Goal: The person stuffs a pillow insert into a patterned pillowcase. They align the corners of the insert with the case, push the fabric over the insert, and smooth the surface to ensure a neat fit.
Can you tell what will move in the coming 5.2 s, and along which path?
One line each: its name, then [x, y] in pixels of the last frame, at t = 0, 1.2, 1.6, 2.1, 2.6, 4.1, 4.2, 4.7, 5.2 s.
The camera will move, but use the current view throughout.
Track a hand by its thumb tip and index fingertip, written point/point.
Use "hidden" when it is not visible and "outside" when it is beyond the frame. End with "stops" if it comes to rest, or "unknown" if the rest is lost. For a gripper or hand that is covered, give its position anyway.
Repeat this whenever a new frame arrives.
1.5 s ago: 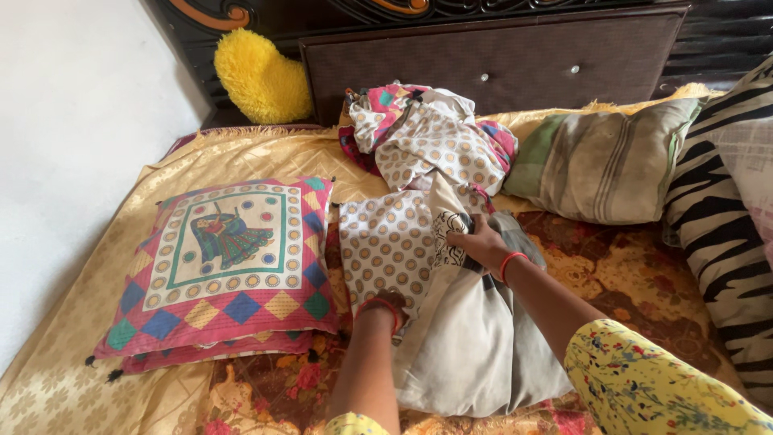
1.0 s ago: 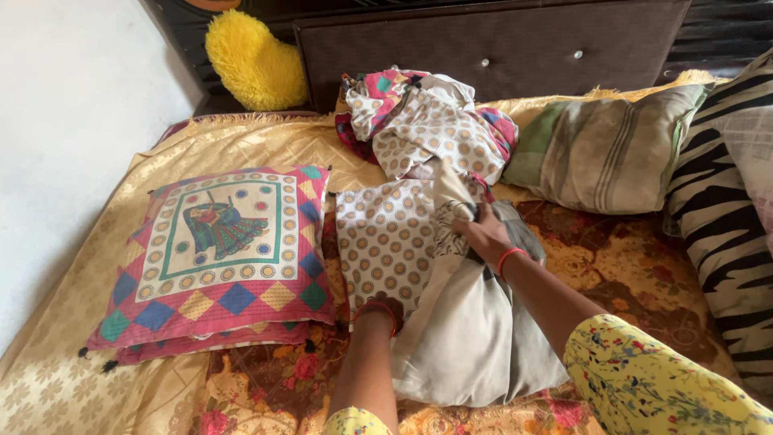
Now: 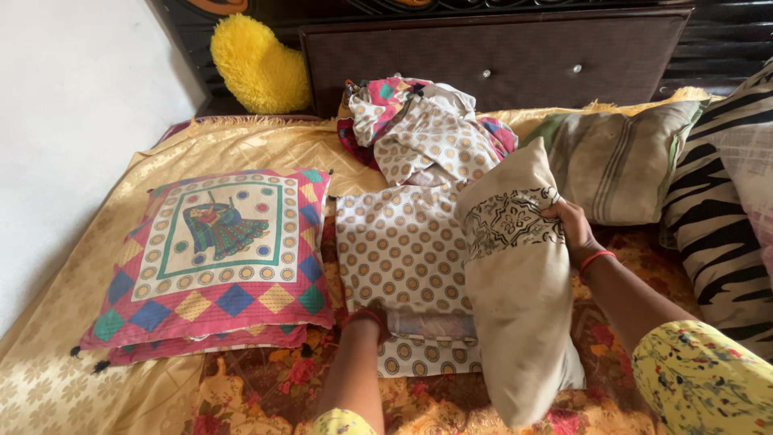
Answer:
grey-beige pillow insert: [517, 284] [611, 231] [497, 344] [498, 337] [498, 329] [476, 336] stops
dotted pillowcase with pink patterned front: [405, 266] [423, 264] [397, 241] [403, 234] [404, 227] stops
left hand: [374, 340]/[380, 320] [385, 288]/[374, 277] [381, 290]/[375, 285] [386, 266]/[381, 266] [408, 271]/[405, 267] [401, 262]/[399, 253] [401, 264]/[396, 259] [388, 281]/[379, 280] [380, 277]/[381, 272]
right hand: [548, 208]/[537, 205] [592, 128]/[594, 120] [431, 299]/[430, 271] [421, 318]/[416, 291] [391, 329]/[401, 307] [441, 276]/[437, 273] [443, 270]/[442, 268] [479, 266]/[511, 219] [487, 261]/[506, 260]

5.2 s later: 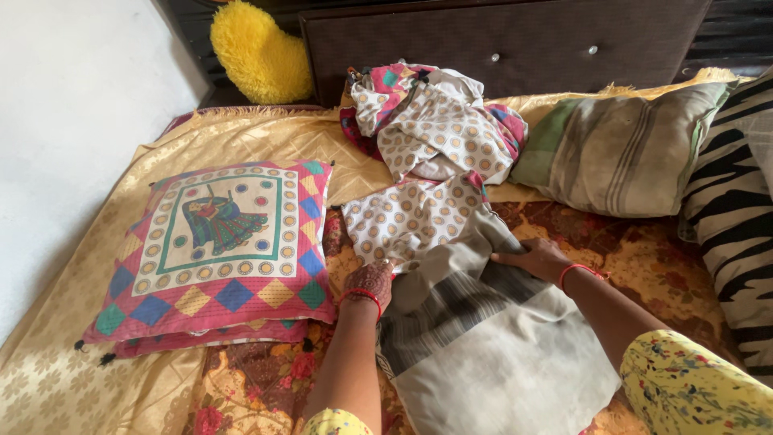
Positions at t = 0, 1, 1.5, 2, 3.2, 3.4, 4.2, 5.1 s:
grey-beige pillow insert: [489, 336] [489, 341] [485, 341] [483, 345] [508, 343] [499, 342] [477, 334] [483, 324]
dotted pillowcase with pink patterned front: [411, 222] [423, 220] [428, 227] [426, 233] [429, 237] [426, 232] [422, 227] [422, 226]
left hand: [384, 276]/[385, 270] [422, 234]/[422, 237] [378, 265]/[382, 250] [363, 298]/[360, 280] [375, 282]/[370, 278] [370, 278]/[363, 271] [375, 288]/[365, 270] [512, 247]/[475, 217]
right hand: [493, 259]/[514, 257] [476, 280]/[475, 291] [514, 257]/[519, 262] [509, 271]/[493, 255] [404, 336]/[418, 294] [417, 301]/[428, 276] [487, 255]/[500, 230] [512, 258]/[508, 255]

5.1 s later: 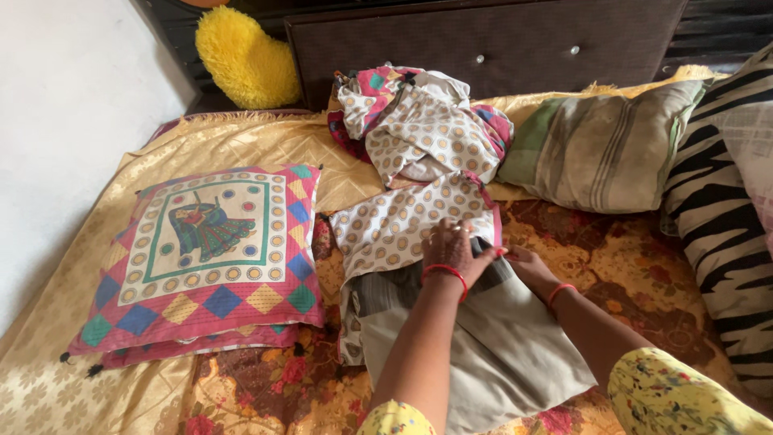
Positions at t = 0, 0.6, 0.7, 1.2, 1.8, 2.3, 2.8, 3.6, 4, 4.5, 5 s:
dotted pillowcase with pink patterned front: [411, 227] [418, 228] [417, 227] [425, 229] [423, 230] [420, 231] [418, 227] [413, 226] [424, 239] [418, 236] [416, 233]
left hand: [500, 247]/[463, 218] [509, 293]/[499, 268] [506, 294]/[493, 259] [457, 297]/[436, 261] [350, 310]/[343, 296] [373, 319]/[368, 320] [353, 304]/[336, 296] [376, 272]/[365, 258] [444, 308]/[436, 312] [402, 307]/[389, 288] [421, 269]/[422, 240]
right hand: [500, 257]/[497, 254] [514, 251]/[510, 244] [514, 253]/[511, 245] [537, 271]/[525, 261] [387, 320]/[407, 294] [406, 289]/[424, 260] [386, 320]/[384, 277] [413, 345]/[393, 291] [423, 325]/[420, 316] [442, 275]/[447, 270] [491, 269]/[499, 271]

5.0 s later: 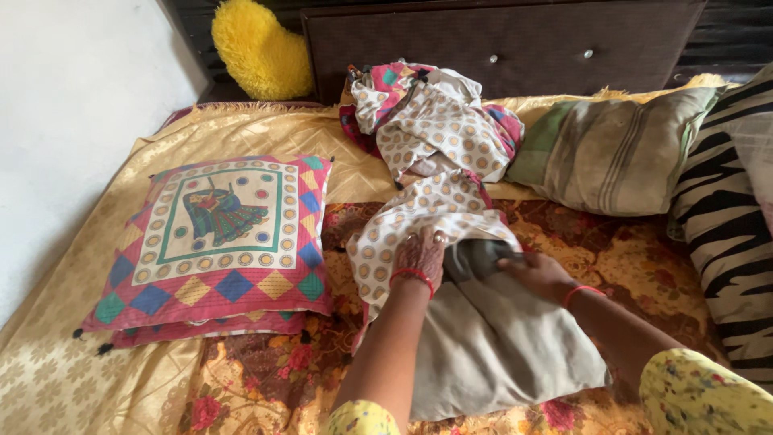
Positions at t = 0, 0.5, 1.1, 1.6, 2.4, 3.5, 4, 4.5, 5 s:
grey-beige pillow insert: [483, 320] [478, 319] [478, 325] [482, 325] [473, 317] [469, 318] [461, 321] [465, 321] [486, 315]
dotted pillowcase with pink patterned front: [429, 227] [419, 235] [427, 240] [439, 235] [436, 232] [413, 235] [417, 238] [421, 239] [460, 233]
left hand: [434, 262]/[436, 234] [483, 243]/[480, 242] [489, 268]/[503, 255] [407, 281]/[421, 270] [382, 299]/[375, 298] [440, 282]/[438, 262] [392, 300]/[364, 286] [401, 288]/[355, 273] [406, 284]/[387, 260]
right hand: [503, 265]/[510, 268] [497, 276]/[500, 234] [503, 279]/[509, 251] [521, 274]/[521, 265] [513, 267]/[531, 242] [436, 406]/[425, 392] [462, 289]/[465, 263] [506, 285]/[516, 242] [546, 286]/[561, 256]

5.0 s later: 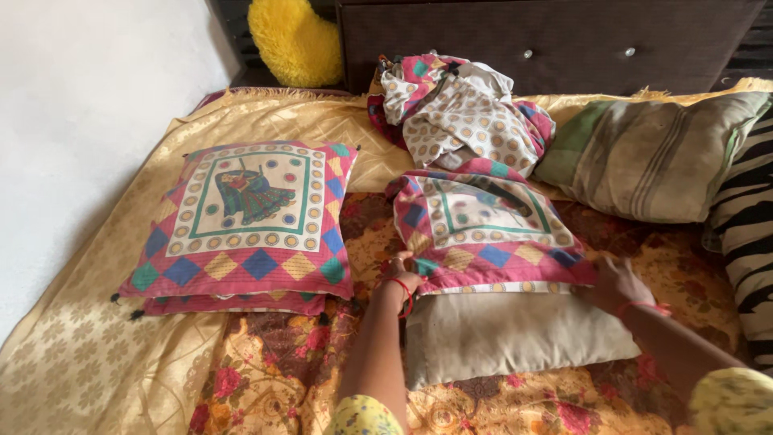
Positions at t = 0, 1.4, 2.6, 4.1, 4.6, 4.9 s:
grey-beige pillow insert: [507, 314] [519, 324] [516, 206] [557, 226] [555, 231] [551, 236]
dotted pillowcase with pink patterned front: [486, 230] [481, 235] [408, 177] [426, 186] [421, 175] [429, 183]
left hand: [428, 277]/[410, 252] [408, 287]/[406, 279] [414, 174]/[411, 174] [484, 147]/[479, 150] [538, 128]/[533, 120] [524, 150]/[509, 117]
right hand: [573, 290]/[591, 260] [445, 367]/[419, 322] [592, 134]/[581, 115] [584, 147]/[597, 122] [565, 152]/[576, 130] [573, 136]/[588, 124]

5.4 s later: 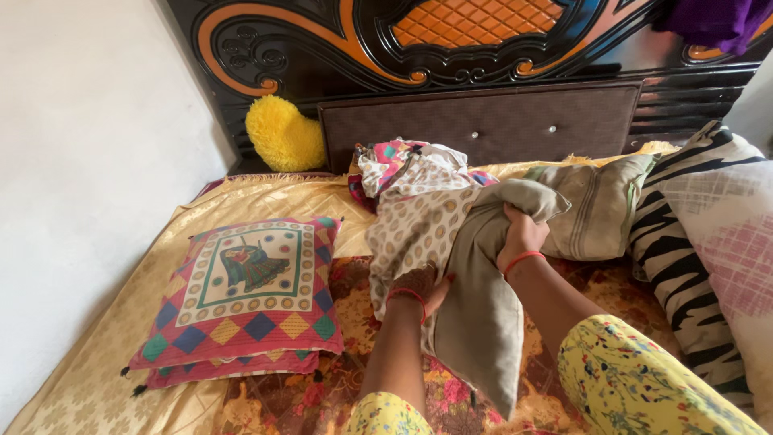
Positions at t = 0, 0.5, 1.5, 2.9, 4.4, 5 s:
grey-beige pillow insert: [481, 280] [491, 280] [482, 277] [426, 248] [401, 276] [403, 280]
dotted pillowcase with pink patterned front: [413, 244] [428, 247] [416, 258] [427, 305] [446, 304] [452, 302]
left hand: [450, 273]/[430, 273] [503, 311]/[460, 267] [500, 272]/[464, 255] [372, 217]/[374, 235] [431, 279]/[413, 229] [450, 288]/[446, 240]
right hand: [509, 202]/[521, 200] [528, 210]/[542, 211] [485, 204]/[492, 202] [481, 249]/[477, 255] [475, 248]/[459, 217] [486, 226]/[486, 225]

